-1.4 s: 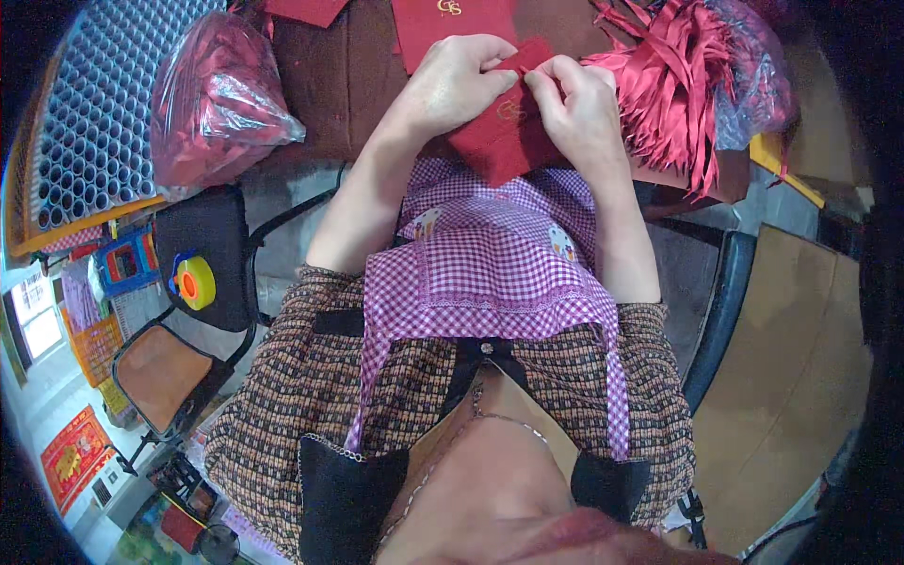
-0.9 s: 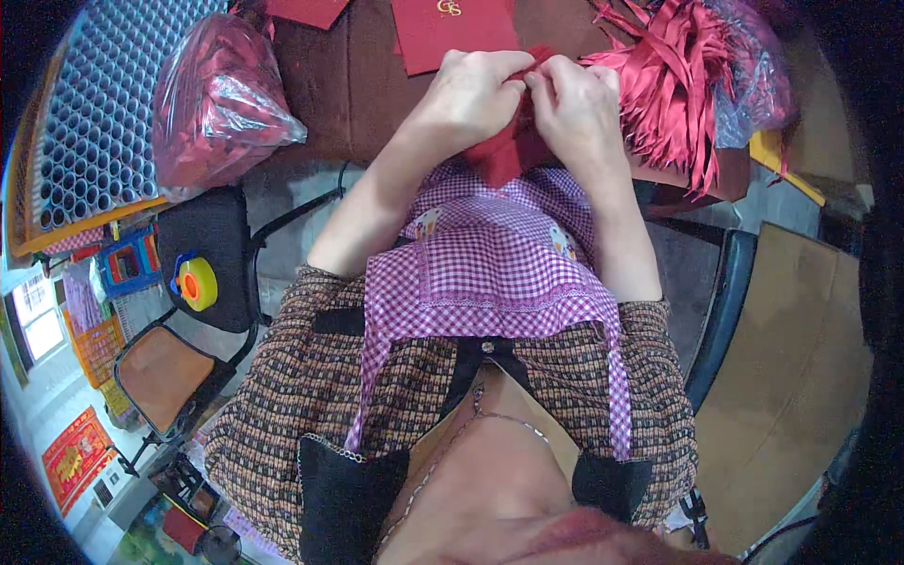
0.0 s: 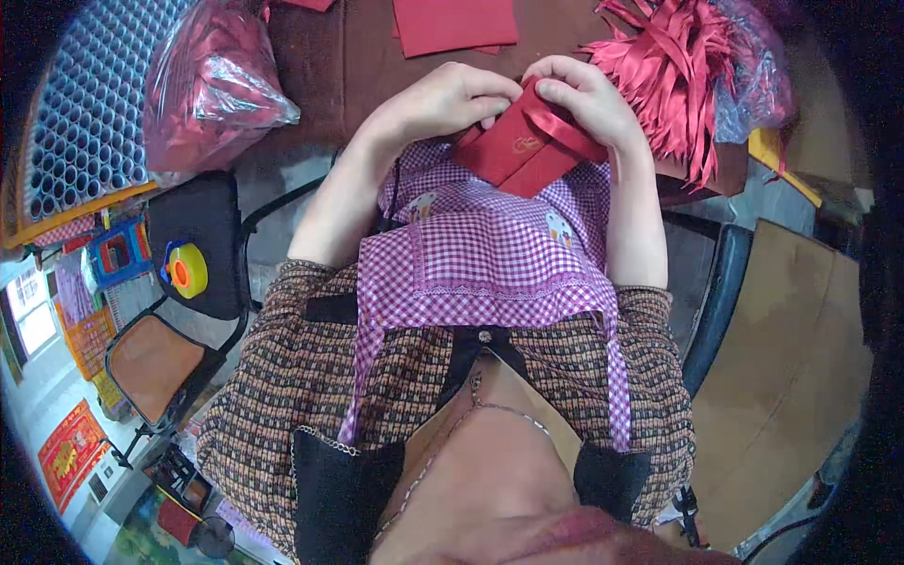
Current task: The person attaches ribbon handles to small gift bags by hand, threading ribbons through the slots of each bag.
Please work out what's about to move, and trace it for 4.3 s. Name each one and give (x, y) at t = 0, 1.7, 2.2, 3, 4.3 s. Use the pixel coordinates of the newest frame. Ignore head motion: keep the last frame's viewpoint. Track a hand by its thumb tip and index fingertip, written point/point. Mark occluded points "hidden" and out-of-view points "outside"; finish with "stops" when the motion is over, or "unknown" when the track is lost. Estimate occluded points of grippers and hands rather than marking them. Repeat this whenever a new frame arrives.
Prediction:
red gift bag with gold logo: (525, 144) (537, 113) (486, 44) (493, 67) (476, 69)
red satin ribbon handle: (562, 131) (576, 95) (523, 22) (514, 31) (508, 15)
left hand: (500, 107)/(515, 97) (477, 105)/(471, 84) (393, 56)/(397, 47) (444, 58)/(436, 52) (466, 58)/(463, 47)
right hand: (537, 86)/(526, 78) (558, 35)/(547, 29) (558, 93)/(567, 49) (543, 67)/(536, 51) (487, 54)/(491, 52)

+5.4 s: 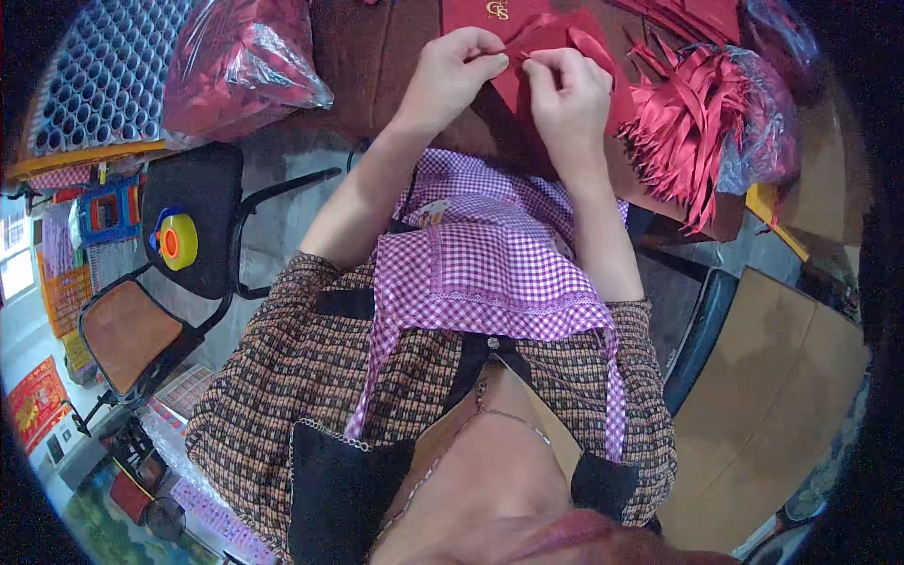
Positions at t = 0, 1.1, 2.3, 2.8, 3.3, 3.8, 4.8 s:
red gift bag with gold logo: (528, 82) (542, 107) (569, 152) (577, 176) (566, 164) (554, 151) (509, 118)
red satin ribbon handle: (585, 42) (598, 52) (576, 136) (586, 147) (576, 139) (558, 97) hidden
left hand: (504, 62)/(501, 50) (522, 66)/(518, 52) (557, 116)/(572, 103) (552, 137)/(563, 132) (536, 127)/(545, 120) (517, 96)/(517, 86) (466, 89)/(459, 86)
right hand: (532, 65)/(540, 61) (550, 76)/(557, 69) (582, 104)/(573, 101) (647, 30)/(630, 26) (600, 104)/(600, 109) (644, 105)/(653, 86) (581, 132)/(574, 137)

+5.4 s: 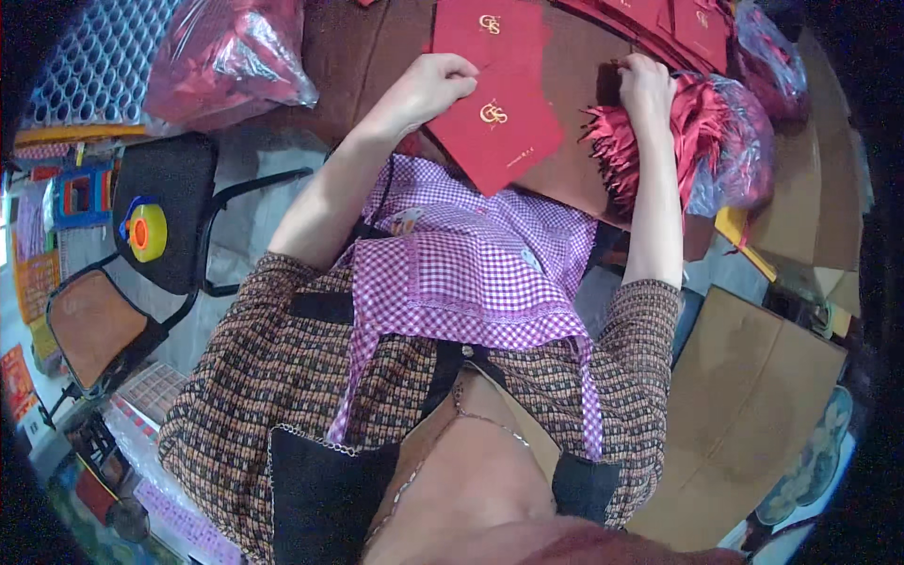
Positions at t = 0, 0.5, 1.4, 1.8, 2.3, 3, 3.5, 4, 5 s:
red gift bag with gold logo: (494, 127) (486, 141) (488, 154) (499, 156) (499, 168) (497, 168) (512, 158) (493, 119) (493, 118)
red satin ribbon handle: hidden hidden (406, 118) (410, 117) hidden hidden hidden hidden (429, 135)
red satin ribbon handle: hidden (594, 157) (594, 166) (516, 103) (540, 156) (511, 124) (554, 143) (528, 110) (522, 108)
left hand: (474, 85)/(474, 81) (482, 91)/(483, 78) (495, 96)/(503, 75) (503, 103)/(516, 92) (501, 122)/(515, 118) (475, 96)/(478, 99) (476, 126)/(475, 111) (454, 95)/(443, 82) (444, 91)/(457, 80)
right hand: (626, 67)/(628, 60) (519, 93)/(526, 85) (520, 101)/(525, 106) (522, 101)/(537, 97) (537, 121)/(534, 111) (539, 132)/(542, 126) (546, 106)/(542, 101) (545, 160)/(557, 139) (524, 173)/(528, 163)

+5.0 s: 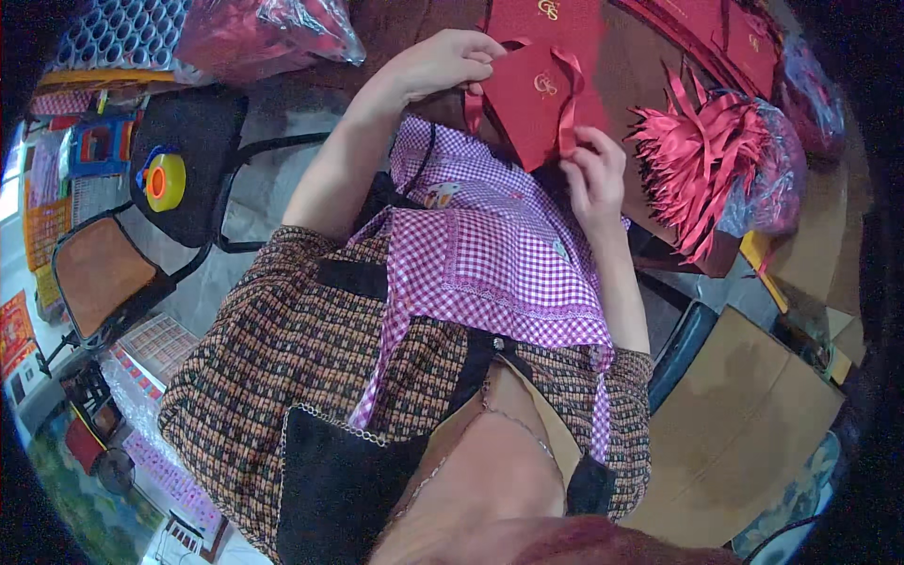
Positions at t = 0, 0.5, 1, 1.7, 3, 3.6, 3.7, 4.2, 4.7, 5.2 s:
red gift bag with gold logo: (541, 102) (537, 104) (538, 112) (549, 122) (556, 134) (552, 130) (549, 130) (559, 133) (547, 171) (542, 175)
red satin ribbon handle: (572, 96) (577, 68) (591, 68) (594, 71) (580, 69) (585, 71) (588, 71) (574, 90) (575, 184) (572, 192)
left hand: (494, 68)/(507, 59) (508, 79)/(515, 60) (524, 85)/(527, 64) (529, 91)/(539, 70) (536, 97)/(546, 74) (534, 94)/(546, 78) (536, 93)/(548, 77) (536, 96)/(551, 76) (559, 142)/(581, 110) (551, 138)/(574, 97)
right hand: (566, 162)/(572, 153) (548, 99)/(554, 96) (544, 100)/(551, 97) (555, 95)/(563, 100) (560, 105)/(564, 111) (558, 98)/(565, 101) (556, 97)/(566, 102) (593, 101)/(601, 78) (575, 135)/(557, 124) (570, 131)/(554, 128)

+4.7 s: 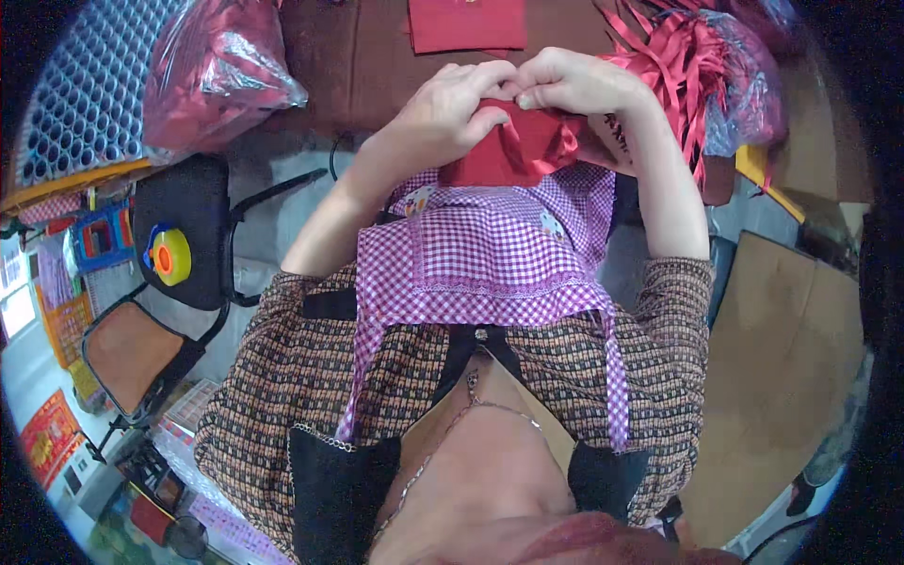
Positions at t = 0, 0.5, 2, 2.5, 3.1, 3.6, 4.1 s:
red gift bag with gold logo: (506, 148) (503, 154) (524, 104) (549, 128) (582, 78) (539, 69) (542, 89)
red satin ribbon handle: hidden hidden hidden (461, 153) (468, 37) (467, 36) (475, 20)
red satin ribbon handle: (537, 153) (536, 161) (500, 57) (543, 137) (494, 105) (482, 60) (468, 59)
left hand: (507, 117)/(517, 79) (499, 116)/(506, 69) (458, 75)/(454, 71) (512, 83)/(535, 83) (415, 113)/(427, 101) (410, 59)/(420, 54) outside
right hand: (522, 106)/(503, 101) (517, 103)/(502, 106) (576, 106)/(565, 72) (597, 133)/(583, 110) (607, 133)/(591, 94) (598, 102)/(585, 67) (582, 92)/(576, 53)

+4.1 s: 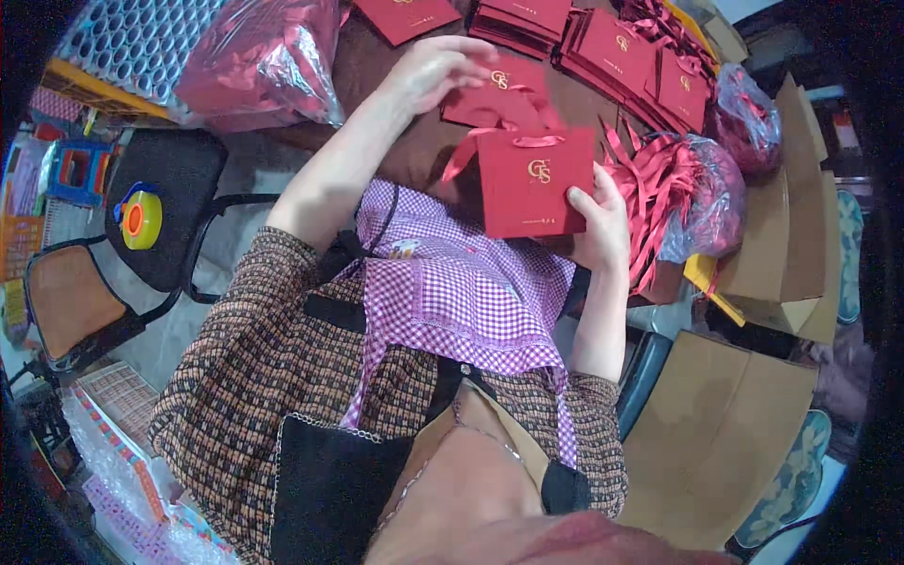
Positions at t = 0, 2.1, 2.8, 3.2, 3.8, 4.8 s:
red gift bag with gold logo: (537, 181) outside outside stops
left hand: (479, 66)/(498, 57) outside (369, 21)/(387, 7) (392, 5)/outside unknown
right hand: (571, 191)/(575, 157) (609, 135)/(590, 119) (585, 161)/(573, 152) (602, 204)/(589, 190) (634, 239)/(624, 220) unknown

